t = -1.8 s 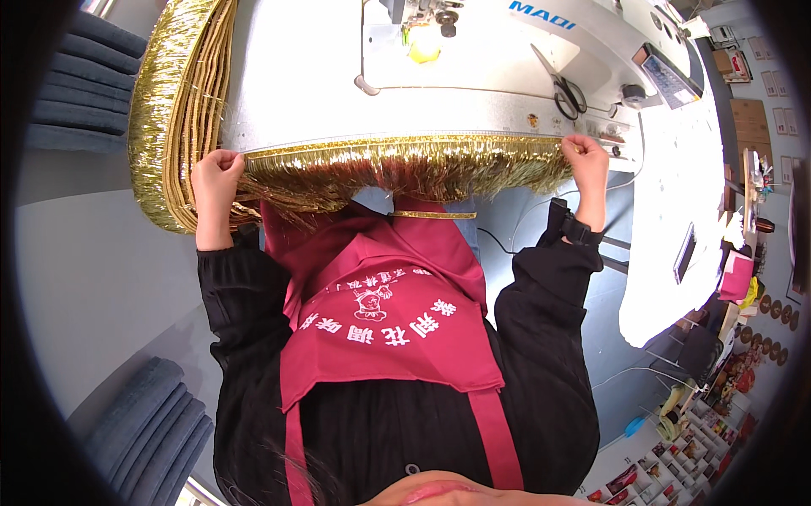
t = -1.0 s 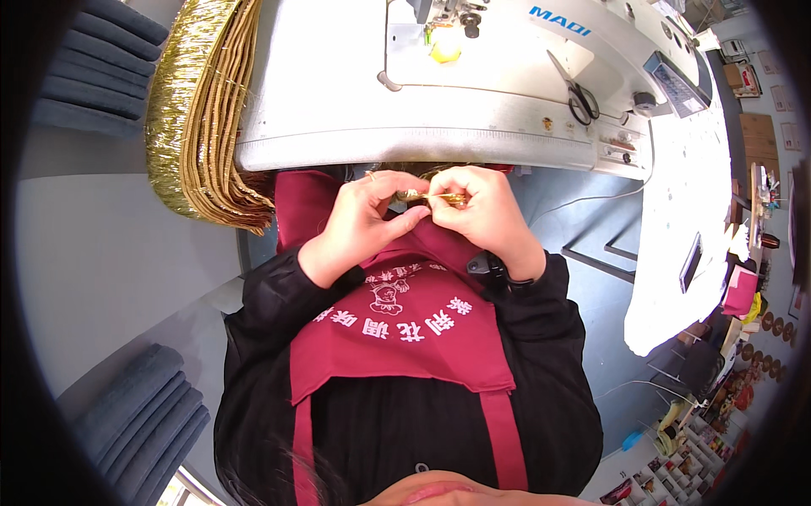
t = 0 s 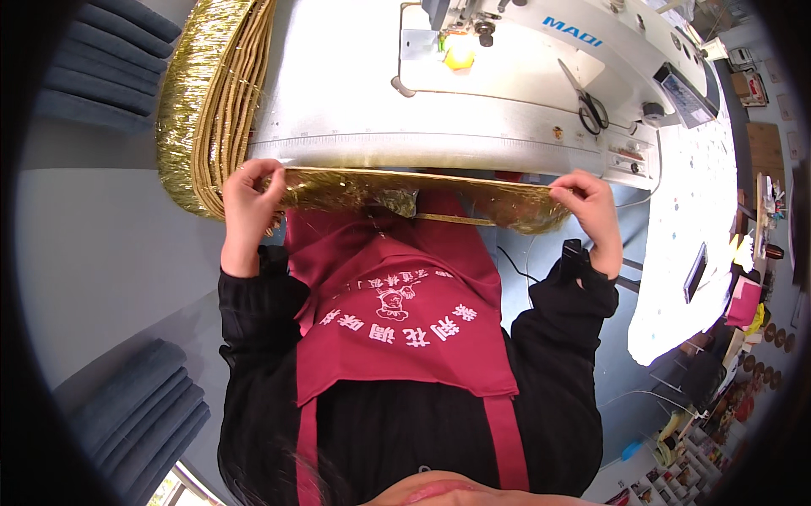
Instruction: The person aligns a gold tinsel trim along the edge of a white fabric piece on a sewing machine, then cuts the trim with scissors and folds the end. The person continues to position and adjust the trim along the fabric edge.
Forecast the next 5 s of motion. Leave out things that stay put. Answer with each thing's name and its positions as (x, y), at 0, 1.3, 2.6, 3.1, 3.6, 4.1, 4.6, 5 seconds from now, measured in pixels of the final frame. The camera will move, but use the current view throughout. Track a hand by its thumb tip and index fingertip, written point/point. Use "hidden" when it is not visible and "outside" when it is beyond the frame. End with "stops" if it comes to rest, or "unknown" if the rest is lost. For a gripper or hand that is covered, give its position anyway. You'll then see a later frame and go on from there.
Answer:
gold tinsel fringe trim: (412, 190) (433, 163) (424, 163) (425, 186) (426, 219) (420, 217) (406, 203) (407, 182)
left hand: (279, 171)/(279, 170) (268, 147)/(262, 149) (272, 145)/(267, 145) (302, 162)/(297, 160) (418, 232)/(421, 215) (411, 221)/(409, 220) (303, 183)/(303, 183) (270, 174)/(270, 175)
right hand: (553, 190)/(553, 189) (585, 158)/(587, 156) (583, 157)/(586, 153) (564, 175)/(565, 171) (429, 223)/(431, 214) (422, 222)/(427, 214) (506, 193)/(509, 190) (547, 190)/(546, 186)

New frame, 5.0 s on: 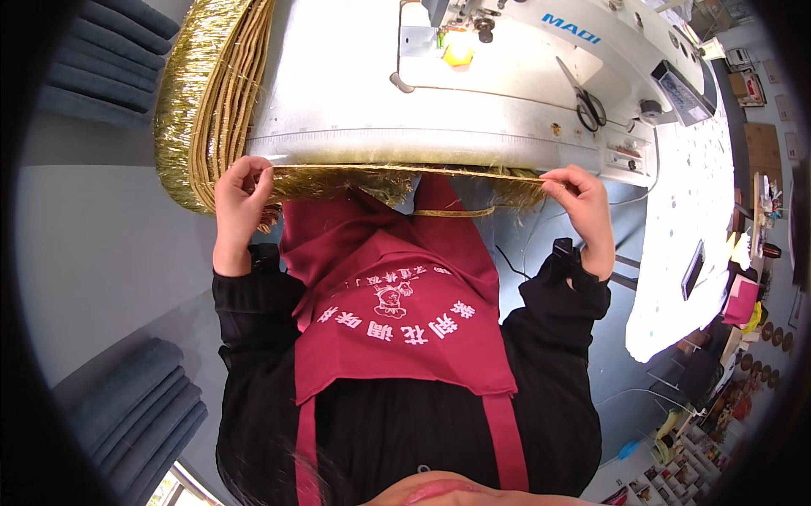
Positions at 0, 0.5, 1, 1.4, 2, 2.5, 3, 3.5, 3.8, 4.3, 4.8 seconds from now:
gold tinsel fringe trim: (405, 177) (406, 177) (412, 177) (413, 176) (419, 174) (418, 171) (419, 165) (427, 165) stops
left hand: (268, 170)/(268, 171) (254, 169)/(255, 169) (249, 168)/(251, 167) (251, 166)/(252, 165) (255, 167)/(256, 164) (261, 158)/(260, 156) (268, 141)/(264, 142) stops
right hand: (545, 186)/(544, 182) (559, 183)/(560, 178) (574, 184)/(576, 178) (577, 185)/(579, 180) (582, 182)/(585, 179) (580, 187)/(582, 184) (575, 164)/(579, 162) (580, 168)/(583, 164) (582, 163)/(586, 160) (581, 152)/(584, 150) (580, 154)/(582, 149)

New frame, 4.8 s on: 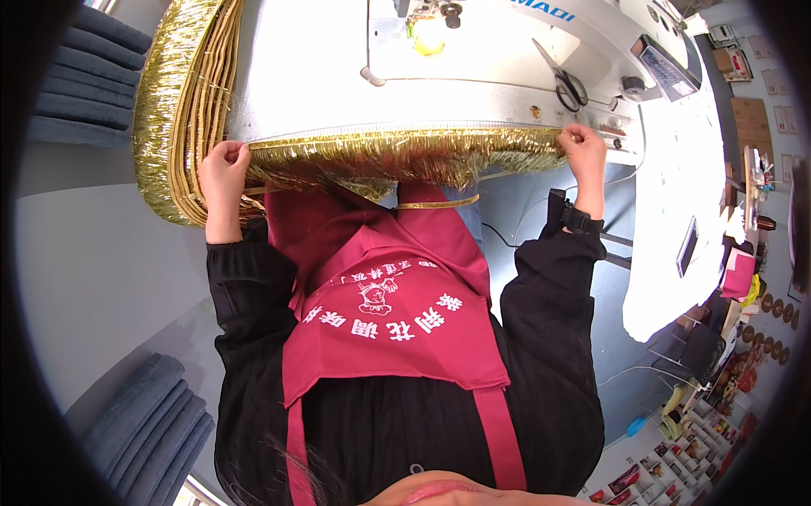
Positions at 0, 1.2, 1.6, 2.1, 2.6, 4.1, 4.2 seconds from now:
gold tinsel fringe trim: (405, 152) (395, 197) (378, 181) (370, 157) (390, 141) (400, 129) (400, 129)
left hand: (243, 146)/(239, 146) (388, 198)/(387, 195) (321, 176)/(321, 174) (243, 158)/(240, 157) (244, 147)/(239, 147) stops
right hand: (563, 135)/(565, 131) (404, 199)/(404, 194) (454, 157)/(450, 171) (534, 161)/(534, 161) (558, 149)/(559, 146) (565, 135)/(566, 132) (565, 135)/(566, 132)

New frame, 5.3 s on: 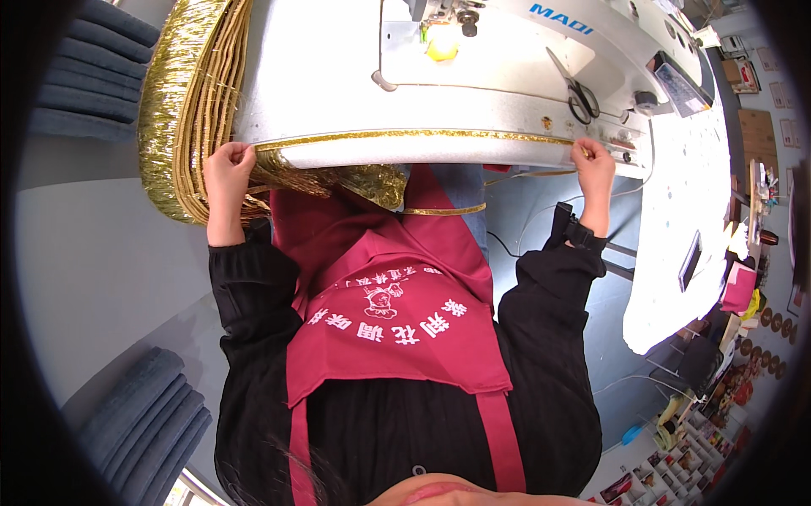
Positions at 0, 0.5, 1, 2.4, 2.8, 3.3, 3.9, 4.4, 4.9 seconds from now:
gold tinsel fringe trim: (408, 135) (398, 138) (391, 147) (402, 139) (384, 139) (390, 137) (435, 207) (439, 203) (401, 203)
left hand: (250, 147)/(246, 149) (253, 150)/(251, 150) (264, 163)/(259, 154) (253, 149)/(243, 153) (254, 152)/(244, 154) (253, 152)/(244, 151) (435, 211)/(442, 189) (435, 201)/(434, 206) (395, 190)/(402, 193)
right hand: (574, 146)/(578, 142) (575, 148)/(579, 143) (575, 150)/(579, 144) (554, 149)/(557, 148) (555, 148)/(559, 145) (549, 147)/(553, 145) (447, 211)/(451, 204) (507, 153)/(509, 142) (575, 117)/(584, 109)

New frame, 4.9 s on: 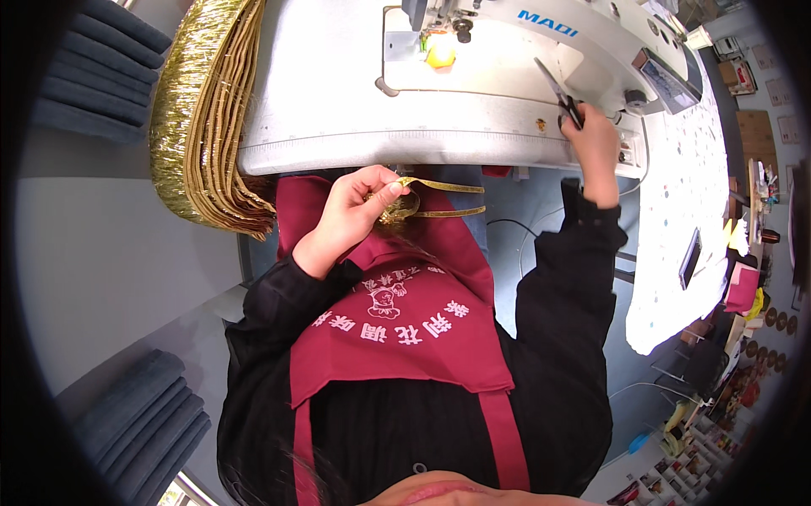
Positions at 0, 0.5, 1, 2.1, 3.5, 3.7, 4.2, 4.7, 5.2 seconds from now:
gold tinsel fringe trim: (403, 200) (392, 206) (393, 206) (381, 196) (399, 203) (404, 193) (384, 199) (396, 193) (399, 193)
black-handled scissors: (564, 99) (434, 239) (415, 218) (567, 89) (560, 88) stops
left hand: (398, 188)/(404, 191) (386, 179)/(389, 184) (390, 189)/(390, 194) (371, 187)/(373, 190) (314, 202)/(331, 166) (298, 207)/(313, 180) (359, 202)/(362, 204) (377, 204)/(379, 197) (389, 208)/(385, 206)
right hand: (569, 120)/(578, 111) (435, 266)/(428, 255) (411, 232)/(410, 235) (560, 103)/(578, 102) (505, 205)/(503, 186) (356, 218)/(347, 204) (407, 202)/(409, 205) (411, 207)/(420, 199) (409, 204)/(415, 199)

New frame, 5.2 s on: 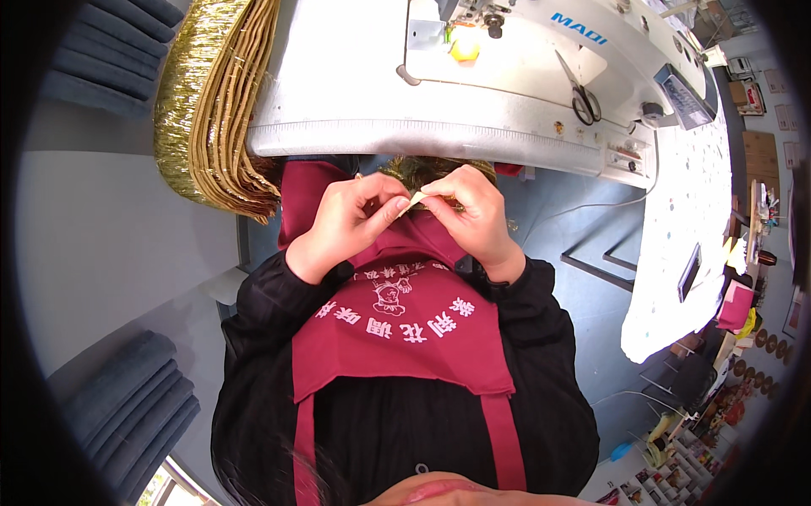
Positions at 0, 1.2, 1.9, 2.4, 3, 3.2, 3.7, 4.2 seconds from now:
gold tinsel fringe trim: (416, 185) (419, 174) (412, 189) (437, 185) (434, 185) (413, 181) (408, 175) (402, 181)
small red-handled seam ripper: (625, 152) (625, 152) (625, 152) (622, 148) (525, 181) (441, 189) (411, 188) (418, 185)
left hand: (403, 200)/(400, 197) (397, 208)/(388, 213) (394, 210)/(388, 213) (374, 197)/(367, 200) (376, 188)/(366, 198) (371, 183)/(367, 191) (375, 188)/(377, 191) (368, 186)/(381, 167)
right hand: (425, 197)/(432, 192) (407, 209)/(409, 208) (461, 188)/(462, 180) (626, 155)/(623, 148) (530, 188)/(530, 181) (455, 201)/(455, 188) (428, 203)/(426, 183) (432, 195)/(430, 181)

